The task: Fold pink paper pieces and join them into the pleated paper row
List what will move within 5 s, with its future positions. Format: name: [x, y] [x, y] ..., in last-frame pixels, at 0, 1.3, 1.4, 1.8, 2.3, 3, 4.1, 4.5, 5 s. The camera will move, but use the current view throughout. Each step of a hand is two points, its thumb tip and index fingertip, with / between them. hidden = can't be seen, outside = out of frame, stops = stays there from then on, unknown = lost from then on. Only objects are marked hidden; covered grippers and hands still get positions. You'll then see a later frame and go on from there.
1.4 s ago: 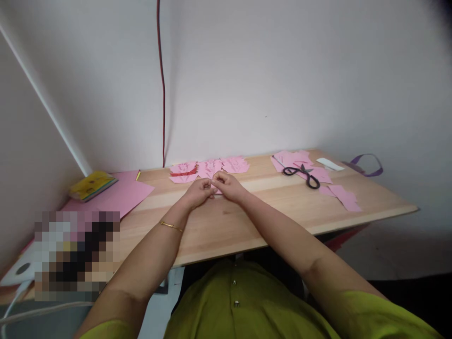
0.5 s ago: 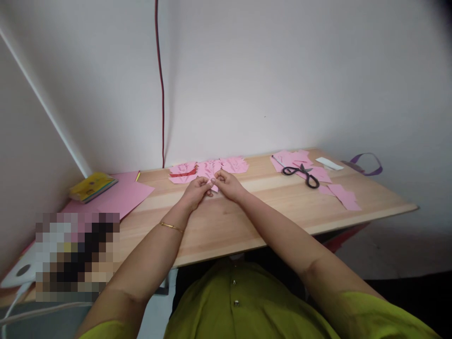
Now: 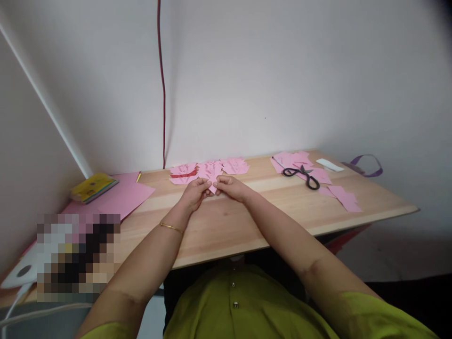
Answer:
left hand: [214, 182]/[211, 185] [217, 187]/[213, 186] [218, 188]/[213, 187] [217, 190]/[213, 189] [217, 192]/[212, 189] [216, 183]/[209, 185] [218, 184]/[211, 184] [220, 184]/[213, 187] [221, 190]/[213, 192]

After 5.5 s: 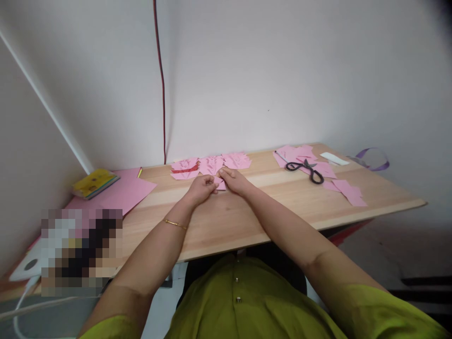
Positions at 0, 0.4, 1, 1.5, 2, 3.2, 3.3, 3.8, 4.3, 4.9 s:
left hand: [223, 185]/[214, 187] [222, 186]/[214, 187] [217, 178]/[213, 181] [215, 177]/[212, 180] [214, 177]/[209, 175] [216, 179]/[213, 179] [216, 179]/[214, 179] [217, 180]/[214, 179] stops
right hand: [218, 173]/[221, 180] [217, 174]/[220, 181] [217, 179]/[219, 182] [217, 180]/[218, 180] [220, 180]/[219, 174] [219, 180]/[218, 178] [219, 180]/[218, 177] [219, 183]/[218, 180] [217, 179]/[218, 180] [217, 178]/[218, 178]

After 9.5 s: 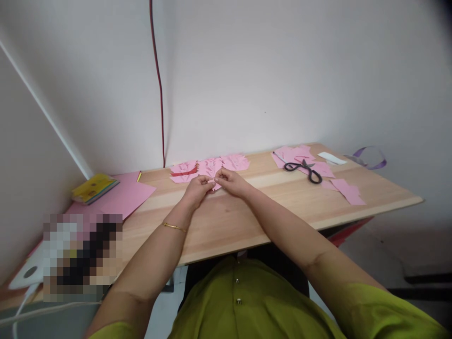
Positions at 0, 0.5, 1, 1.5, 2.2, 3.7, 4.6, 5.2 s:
right hand: [215, 180]/[217, 181] [215, 180]/[215, 180] [214, 187]/[215, 180] [215, 190]/[215, 183] [218, 188]/[219, 180] [216, 181]/[218, 178] stops

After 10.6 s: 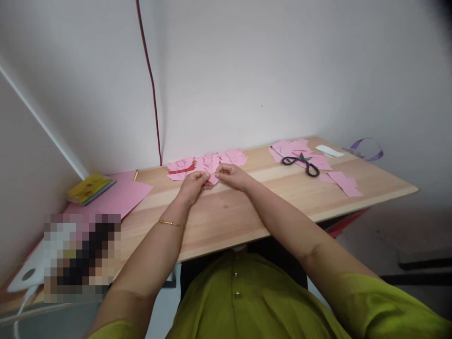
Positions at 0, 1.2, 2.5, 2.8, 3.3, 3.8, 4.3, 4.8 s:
left hand: [212, 174]/[209, 178] [213, 176]/[211, 180] [214, 174]/[213, 179] [214, 175]/[211, 179] [214, 173]/[210, 179] [207, 172]/[210, 176] [215, 179]/[212, 177] [212, 176]/[205, 169]
right hand: [216, 176]/[218, 176] [213, 178]/[215, 183] [214, 175]/[218, 180] [213, 175]/[217, 180] [214, 172]/[219, 177] [218, 167]/[223, 173] [215, 170]/[216, 174] [214, 175]/[214, 174]

